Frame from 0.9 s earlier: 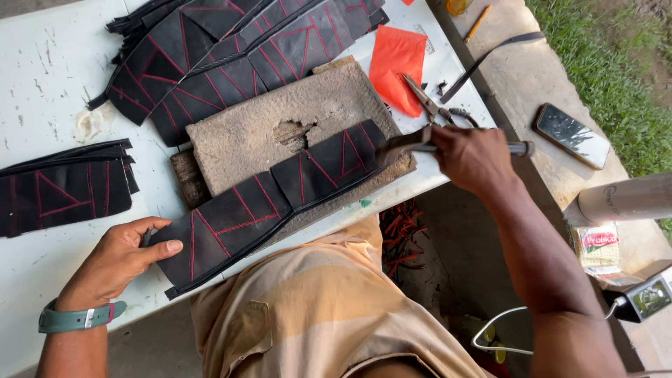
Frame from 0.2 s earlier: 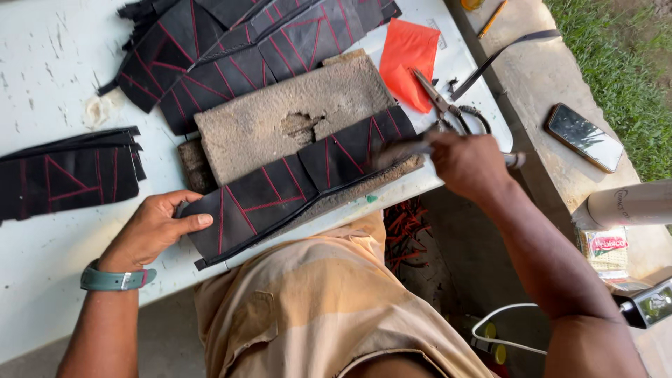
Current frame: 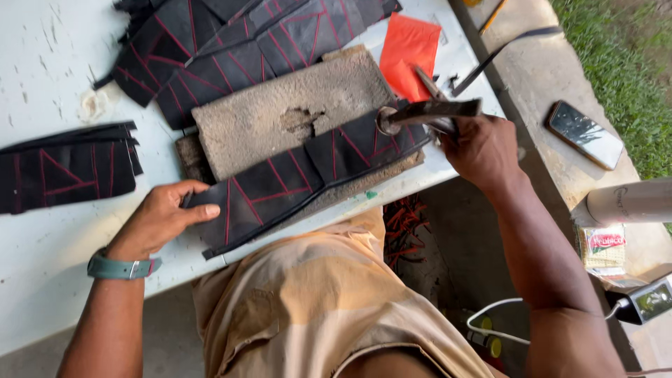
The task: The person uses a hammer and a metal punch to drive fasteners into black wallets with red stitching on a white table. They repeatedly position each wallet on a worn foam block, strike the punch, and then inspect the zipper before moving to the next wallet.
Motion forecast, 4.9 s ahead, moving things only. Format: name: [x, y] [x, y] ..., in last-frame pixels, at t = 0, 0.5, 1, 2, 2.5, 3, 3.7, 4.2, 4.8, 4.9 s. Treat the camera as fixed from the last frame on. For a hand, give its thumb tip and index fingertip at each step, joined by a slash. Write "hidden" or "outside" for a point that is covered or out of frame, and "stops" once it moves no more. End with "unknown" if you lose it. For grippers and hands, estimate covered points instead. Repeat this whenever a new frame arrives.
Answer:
metal claw hammer: [436, 113] [437, 131] [430, 139] [425, 110] [412, 135] [400, 153] [398, 119] [374, 146] [364, 137] [362, 174]
black wallet panel with red stitching: [307, 173] [320, 172] [330, 165] [349, 153] [353, 161] [355, 154] [357, 152] [356, 157] [356, 157] [357, 152]
left hand: [217, 213]/[216, 197] [234, 203]/[227, 182] [242, 194]/[234, 176] [263, 181]/[257, 162] [269, 184]/[261, 163] [270, 182]/[262, 162] [271, 181]/[262, 163] [267, 178]/[260, 160] [271, 184]/[261, 163] [272, 185]/[261, 161]
right hand: [439, 143]/[447, 144] [438, 143]/[445, 143] [440, 141]/[445, 140] [427, 141]/[432, 140] [419, 147]/[421, 145] [411, 152]/[407, 146] [399, 153]/[403, 150] [379, 157]/[374, 148] [363, 165]/[363, 153] [363, 166]/[358, 154]

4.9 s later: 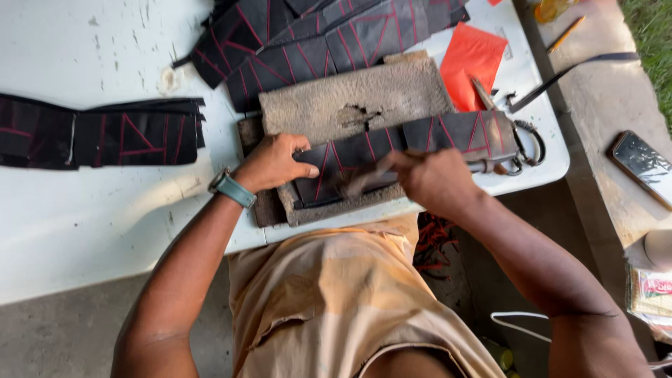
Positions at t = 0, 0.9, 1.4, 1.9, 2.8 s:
metal claw hammer: [404, 172] [392, 174] [380, 173] [357, 165] [426, 119]
black wallet panel with red stitching: [402, 150] [406, 144] [405, 139] [407, 141] [356, 157]
left hand: [315, 172]/[307, 148] [317, 168]/[310, 148] [316, 166]/[310, 144] [319, 168]/[311, 145] [270, 176]/[260, 165]
right hand: [407, 165]/[403, 152] [398, 166]/[393, 158] [379, 168]/[372, 154] [366, 175]/[355, 164] [429, 140]/[431, 123]

